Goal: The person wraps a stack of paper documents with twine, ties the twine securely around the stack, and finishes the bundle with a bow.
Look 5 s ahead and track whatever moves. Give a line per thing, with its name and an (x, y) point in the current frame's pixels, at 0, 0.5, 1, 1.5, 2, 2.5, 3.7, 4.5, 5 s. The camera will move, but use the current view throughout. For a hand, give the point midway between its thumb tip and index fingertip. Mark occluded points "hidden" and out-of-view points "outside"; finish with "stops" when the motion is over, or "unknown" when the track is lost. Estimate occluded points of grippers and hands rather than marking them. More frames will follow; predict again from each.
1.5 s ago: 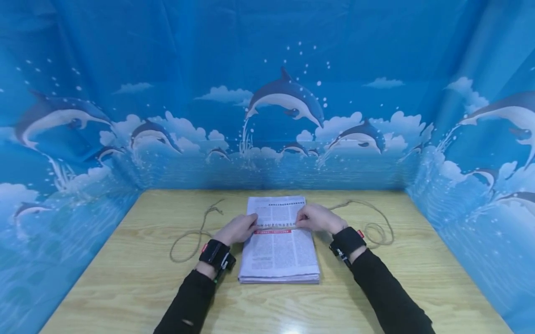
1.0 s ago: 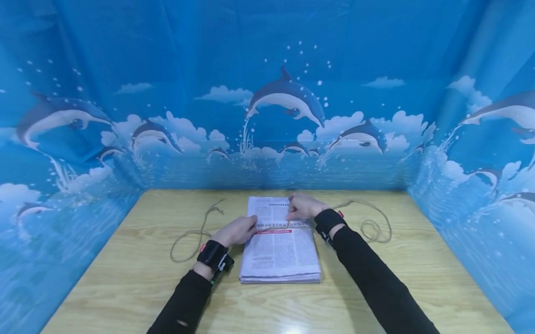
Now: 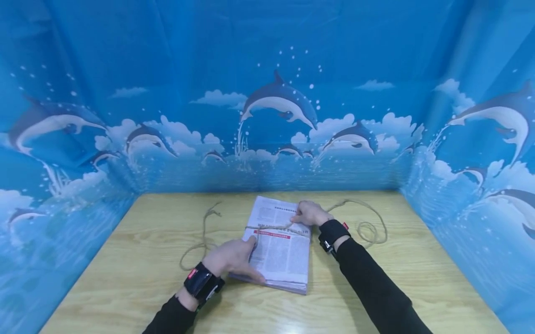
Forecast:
stack of printed papers: (277, 243) (274, 237) (274, 232) (274, 231) (274, 232) (272, 235) stops
left hand: (259, 260) (239, 243) (233, 226) (233, 245) (228, 233) (223, 228) (226, 222) (238, 226) (227, 228)
right hand: (295, 220) (305, 229) (313, 221) (314, 220) (313, 223) (314, 230) stops

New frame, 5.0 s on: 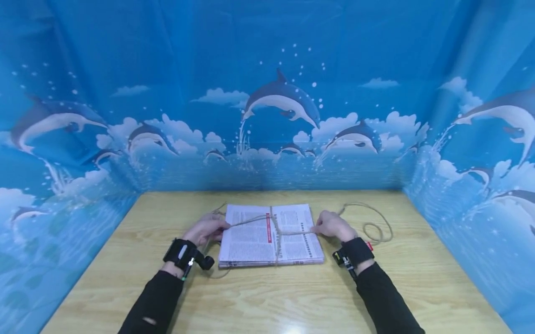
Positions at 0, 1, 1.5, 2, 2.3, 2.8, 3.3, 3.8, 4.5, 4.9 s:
stack of printed papers: (271, 235) (272, 226) (276, 210) (277, 232) stops
brown twine: (277, 226) (280, 224) (279, 209) (281, 233) stops
left hand: (228, 227) (228, 212) (227, 209) (230, 236) (229, 240) (226, 231) (223, 229) (225, 234) (225, 232) (214, 229)
right hand: (314, 232) (313, 219) (323, 198) (321, 227) (320, 224) (320, 222) (322, 225) (323, 225) (323, 224) (332, 220)

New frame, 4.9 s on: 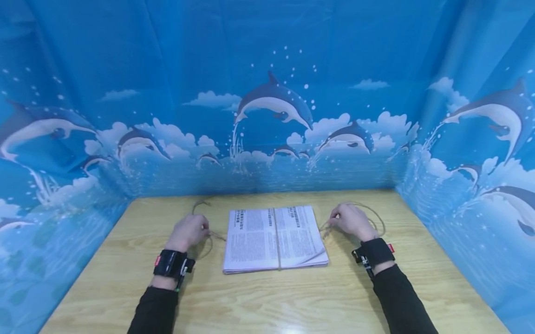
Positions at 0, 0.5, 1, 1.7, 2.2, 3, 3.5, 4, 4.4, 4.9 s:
brown twine: (277, 238) (277, 237) (277, 238) (276, 236) (278, 236) (277, 225) (277, 224) (277, 224) (273, 227) (278, 225)
left hand: (208, 233) (229, 202) (245, 190) (285, 161) (319, 155) (333, 207) (342, 213) (348, 207) (339, 172) (291, 133)
right hand: (328, 221) (319, 197) (316, 175) (383, 162) (398, 163) (388, 159) (403, 160) (388, 166) (360, 171) (333, 184)

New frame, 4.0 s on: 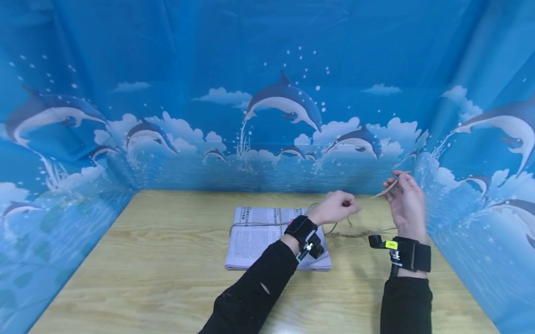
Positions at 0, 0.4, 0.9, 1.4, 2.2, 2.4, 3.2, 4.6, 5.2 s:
brown twine: (281, 225) (277, 227) (283, 226) (281, 225) (281, 226) (281, 226) (281, 227) (292, 227) (292, 228)
left hand: (354, 211) (346, 176) (300, 133) (237, 122) (201, 194) (201, 202) (274, 214) (284, 232) (286, 224)
right hand: (396, 172) (367, 175) (338, 187) (305, 217) (317, 227) (316, 226) (314, 230) stops

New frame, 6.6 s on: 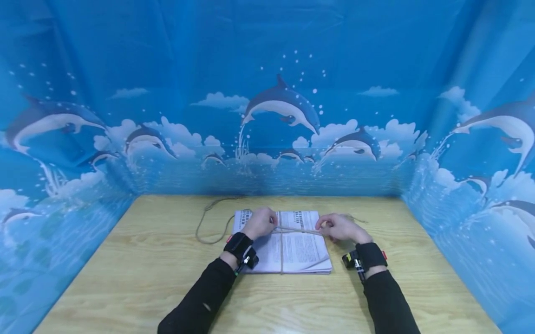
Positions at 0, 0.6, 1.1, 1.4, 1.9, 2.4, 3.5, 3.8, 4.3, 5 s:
brown twine: (282, 230) (287, 231) (293, 232) (294, 231) (285, 230) (288, 229) stops
left hand: (274, 227) (278, 234) (286, 231) (287, 230) (282, 231) (287, 237) stops
right hand: (317, 231) (316, 234) (316, 233) (316, 233) (317, 234) (315, 227) (289, 239) (304, 240) (328, 203) (361, 199)

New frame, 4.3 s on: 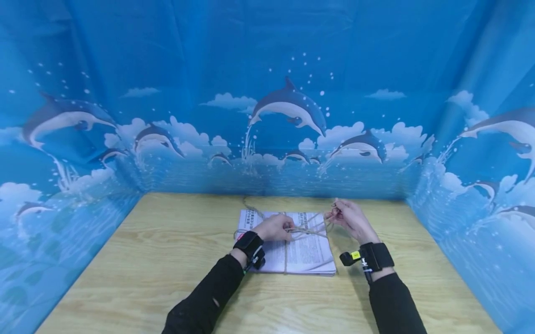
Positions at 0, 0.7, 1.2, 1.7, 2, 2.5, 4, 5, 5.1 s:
left hand: (292, 237) (292, 237) (291, 236) (289, 236) (289, 236) (295, 229) (266, 222) (236, 223) (237, 222)
right hand: (333, 204) (366, 201) (360, 196) (366, 197) (370, 201) (369, 208) (361, 219) (357, 207) (347, 210)

